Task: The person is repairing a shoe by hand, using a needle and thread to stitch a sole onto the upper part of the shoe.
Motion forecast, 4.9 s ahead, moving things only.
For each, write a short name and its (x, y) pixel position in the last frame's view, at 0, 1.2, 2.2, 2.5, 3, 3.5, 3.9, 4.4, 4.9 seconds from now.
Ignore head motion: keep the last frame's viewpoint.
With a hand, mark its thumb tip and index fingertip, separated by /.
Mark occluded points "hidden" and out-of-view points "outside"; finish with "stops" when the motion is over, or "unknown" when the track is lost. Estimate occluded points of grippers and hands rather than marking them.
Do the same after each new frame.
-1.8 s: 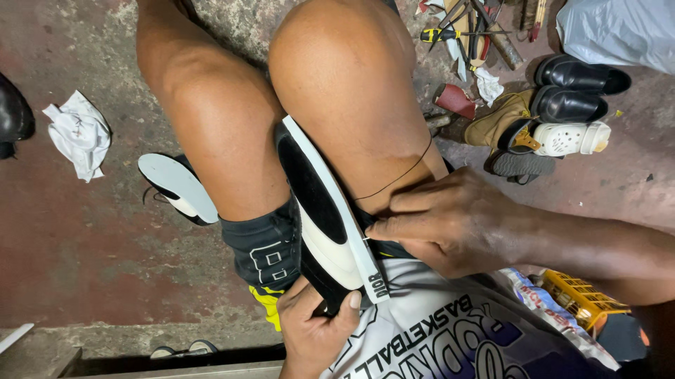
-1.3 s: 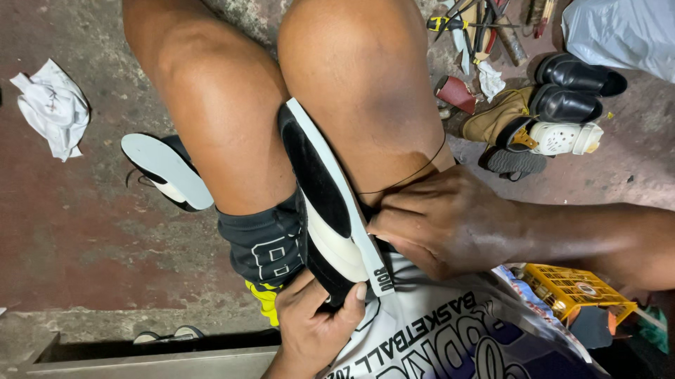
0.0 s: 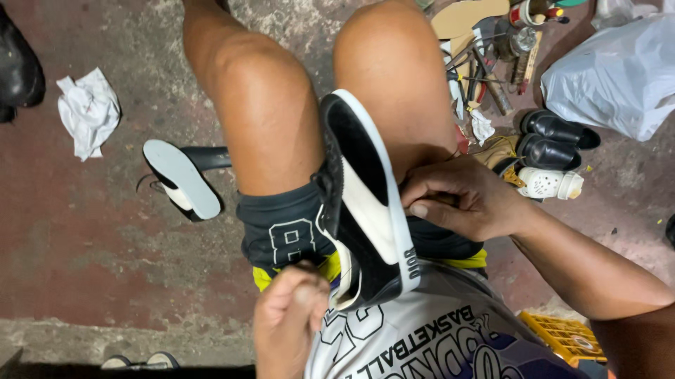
black and white sneaker: (365, 202) (345, 214) (341, 214) (338, 223) (347, 182) (360, 189) (354, 183) (351, 184) (358, 178)
wooden-handled stitching awl: (443, 198) hidden (392, 225) (406, 213) (432, 215) (463, 139) (446, 237) (434, 164) (430, 186)
black thread: (329, 286) (421, 178) (417, 178) (414, 185) (424, 176) (416, 194) (452, 189) (416, 196) (430, 192)
left hand: (312, 278)/(321, 289) (338, 247)/(349, 245) (331, 259)/(340, 247) (317, 281)/(324, 251) (414, 231)/(405, 220) (352, 232)/(351, 207) (376, 230)/(387, 186) (421, 275)/(380, 172) (435, 264)/(396, 159)
right hand: (412, 210)/(405, 207) (410, 235)/(394, 225) (394, 239)/(416, 220) (426, 213)/(454, 203) (427, 224)/(466, 213) (476, 150)/(472, 142) (429, 254)/(425, 249) (446, 175)/(459, 174) (519, 177)/(509, 167)

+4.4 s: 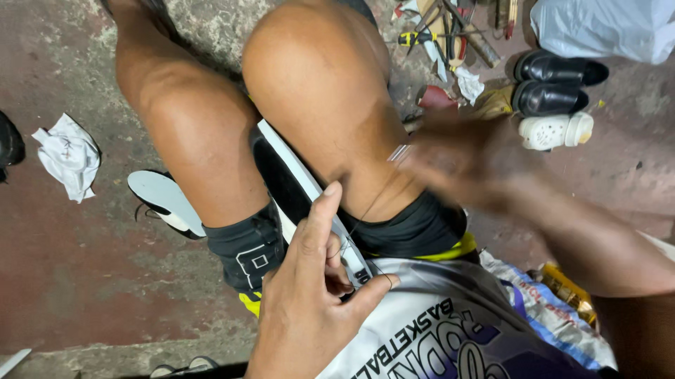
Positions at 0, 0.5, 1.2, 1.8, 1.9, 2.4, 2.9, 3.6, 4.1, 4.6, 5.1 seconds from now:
black and white sneaker: (298, 202) (301, 198) (310, 215) (328, 209) (327, 213) (324, 202) (319, 210) (307, 214) (303, 217) (308, 222) (307, 209)
wooden-handled stitching awl: (400, 154) (396, 179) (389, 222) (400, 206) (401, 209) (399, 201) (387, 212) (381, 204) (376, 197) (361, 209) (373, 208)
black thread: (380, 195) (393, 188) (399, 165) (332, 200) (328, 203) (334, 188) (416, 161) (403, 163) (392, 155) (388, 163) (388, 155)
left hand: (388, 283)/(325, 185) (399, 271)/(334, 172) (312, 289)/(305, 279) (311, 264)/(278, 250) (302, 260)/(272, 249) (314, 275)/(300, 264) (216, 306)/(213, 323) (282, 279)/(278, 315) (302, 282)/(292, 299) (303, 291)/(287, 317) (352, 275)/(333, 263)
right hand: (414, 164)/(428, 160) (489, 153)/(475, 147) (365, 265)/(351, 195) (370, 245)/(360, 180) (370, 243)/(361, 178) (367, 240)/(358, 174) (351, 246)/(344, 184) (367, 257)/(353, 204) (356, 220)/(369, 236) (333, 221)/(358, 227) (365, 188)/(354, 215)

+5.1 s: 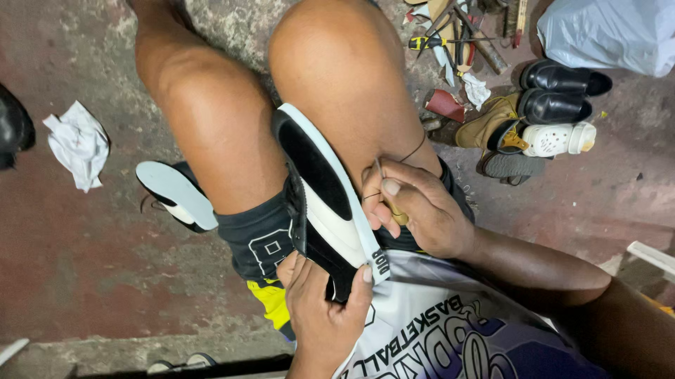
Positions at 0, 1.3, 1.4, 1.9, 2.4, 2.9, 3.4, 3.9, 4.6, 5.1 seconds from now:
black and white sneaker: (327, 205) (318, 214) (320, 214) (322, 208) (325, 205) (326, 197) (385, 201) (377, 195) (367, 199) (336, 204)
wooden-handled stitching awl: (393, 205) (342, 242) (343, 241) (357, 218) (374, 212) (391, 206) hidden hidden (427, 157) (407, 179)
black thread: (411, 154) (416, 162) (416, 162) (416, 162) (416, 162) (416, 162) hidden hidden (324, 295) (327, 276)
left hand: (369, 270)/(351, 259) (310, 295)/(325, 263) (311, 294)/(323, 259) (343, 270)/(340, 258) (353, 268)/(345, 254) (354, 263)/(347, 249) (255, 292)/(240, 282) (299, 283)/(286, 271) (319, 294)/(314, 287) (320, 278)/(335, 273)
right hand: (387, 185)/(375, 211) (374, 242)/(345, 234) (376, 242)/(346, 231) (387, 216)/(365, 213) (390, 217)/(363, 210) (370, 212)/(369, 211) (419, 169)/(418, 166) (416, 166)/(413, 163) (406, 178)/(402, 176) (384, 199)/(378, 206)

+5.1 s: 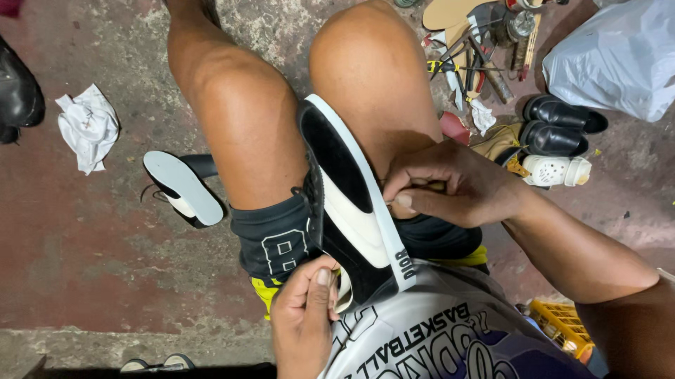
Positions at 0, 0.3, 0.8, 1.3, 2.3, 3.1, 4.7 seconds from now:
black and white sneaker: (351, 205) (348, 208) (344, 202) (340, 205) (338, 215) (346, 188) (338, 175)
wooden-handled stitching awl: (427, 186) (424, 199) hidden hidden (408, 200) (443, 176) (413, 240)
black thread: (337, 276) (380, 181) (377, 177) (376, 179) (408, 177) (416, 168) (423, 167)
left hand: (326, 278)/(341, 275) (331, 262)/(345, 263) (338, 243)/(344, 247) (345, 237)/(346, 235) (296, 275)/(298, 261) (360, 221)/(357, 203) (423, 261)/(376, 174)
right hand: (401, 205)/(395, 210) (397, 214)/(390, 211) (396, 220)/(391, 212) (396, 221)/(389, 211) (424, 198)/(470, 184) (440, 171)/(443, 165) (449, 226)/(433, 198)

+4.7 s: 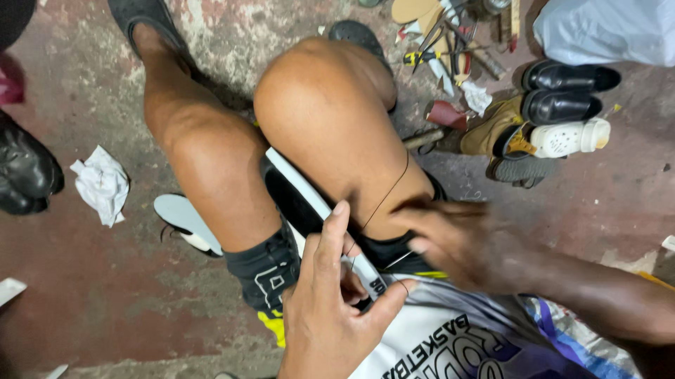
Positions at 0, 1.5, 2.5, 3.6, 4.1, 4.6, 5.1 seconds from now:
black and white sneaker: (310, 213) (331, 240) (316, 235) (329, 233) (313, 234) (314, 249) (319, 244)
wooden-handled stitching awl: (403, 256) (410, 249) hidden (387, 233) (394, 225) (370, 288) (323, 279)
black thread: (386, 195) (379, 216) (363, 198) (375, 197) (375, 203) stops
left hand: (399, 289)/(336, 215) (320, 301)/(300, 299) (326, 302)/(316, 321) (293, 286)/(279, 280) (343, 300)/(334, 283) (291, 340)/(303, 279) (308, 334)/(321, 290)
right hand: (436, 237)/(417, 210) (381, 289)/(365, 195) (325, 290)/(356, 278) (355, 270)/(362, 220) (382, 238)/(369, 217) (365, 282)/(337, 273) (356, 279)/(326, 271)

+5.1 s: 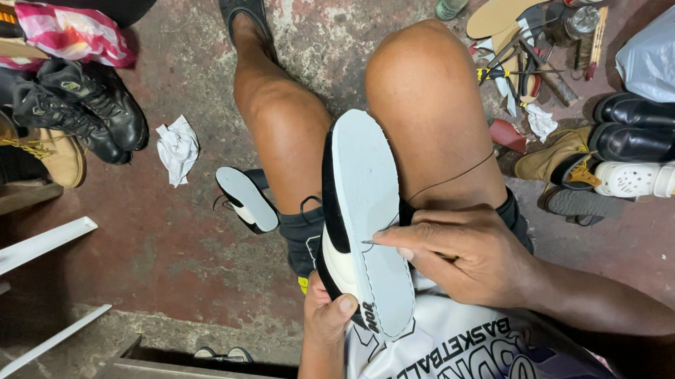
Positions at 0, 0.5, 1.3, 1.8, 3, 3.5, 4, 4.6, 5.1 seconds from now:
black and white sneaker: (365, 224) (360, 218) (367, 220) (370, 222) (391, 215) (368, 219) (370, 217) (369, 222) (369, 223)
wooden-handled stitching awl: (376, 243) (390, 226) hidden hidden (452, 188) (443, 222) hidden hidden hidden
black thread: (454, 177) (454, 177) (454, 177) hidden (360, 283) (399, 190) stops
left hand: (346, 302)/(362, 266) (376, 289)/(375, 278) (395, 286)/(387, 270) (395, 286)/(388, 271) (363, 275)/(371, 282) (357, 258)/(368, 254) (363, 247)/(368, 254) (361, 255)/(360, 263) (361, 255)/(363, 261)
right hand: (407, 250)/(381, 236) (421, 232)/(396, 220) (425, 236)/(399, 223) (410, 234)/(407, 230) (429, 206)/(428, 204) (413, 230)/(403, 225) (419, 224)/(422, 222) (415, 228)/(409, 222) (418, 235)/(403, 226)

